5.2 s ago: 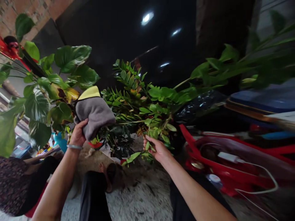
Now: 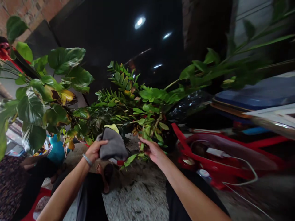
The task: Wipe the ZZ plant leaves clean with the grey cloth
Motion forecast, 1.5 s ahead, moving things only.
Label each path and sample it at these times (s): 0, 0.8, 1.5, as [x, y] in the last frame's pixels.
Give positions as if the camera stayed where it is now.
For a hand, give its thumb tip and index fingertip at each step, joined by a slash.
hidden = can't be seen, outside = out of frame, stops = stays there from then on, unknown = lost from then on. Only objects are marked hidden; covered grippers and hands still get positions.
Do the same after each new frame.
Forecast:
grey and yellow cloth: [113, 145] [114, 124] hidden
left hand: [110, 141]/[109, 137] [106, 123]/[104, 117] unknown

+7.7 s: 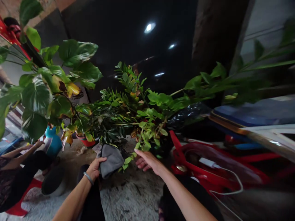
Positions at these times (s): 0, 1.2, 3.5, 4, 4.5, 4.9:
grey and yellow cloth: [111, 160] [107, 157] [93, 136] [98, 127] [93, 117] [101, 136]
left hand: [108, 160]/[107, 157] [99, 158]/[100, 158] unknown
right hand: [133, 150]/[136, 158] [101, 151]/[105, 150] [90, 149]/[95, 142] [95, 135]/[101, 131] [90, 128]/[96, 123] [98, 137]/[103, 133]

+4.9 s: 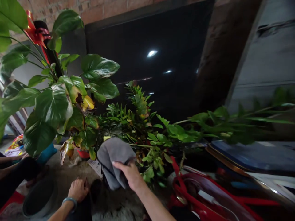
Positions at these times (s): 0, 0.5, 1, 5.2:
grey and yellow cloth: [115, 160] [124, 173] [121, 173] [115, 172]
left hand: [86, 187]/[85, 188] [86, 186]/[85, 188] [91, 183]/[91, 182] [96, 173]/[99, 163]
right hand: [113, 162]/[116, 156] [123, 166]/[122, 166] [120, 164]/[121, 165] [113, 168]/[113, 165]

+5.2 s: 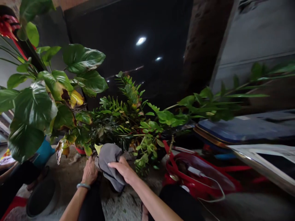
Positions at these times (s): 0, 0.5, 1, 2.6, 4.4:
grey and yellow cloth: [110, 165] [106, 162] [119, 160] [104, 169] hidden
right hand: [107, 162]/[107, 158] [104, 162]/[106, 161] [118, 153]/[120, 152] [101, 171]/[103, 165] unknown

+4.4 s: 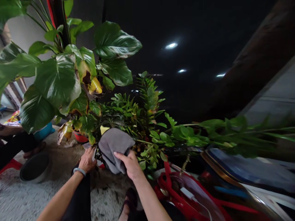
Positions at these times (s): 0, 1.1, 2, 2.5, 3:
grey and yellow cloth: hidden [131, 141] [185, 212] [146, 167] [173, 216]
left hand: [94, 160]/[96, 148] [94, 159]/[95, 148] [94, 154]/[95, 145] [96, 155]/[97, 145] [94, 156]/[96, 147]

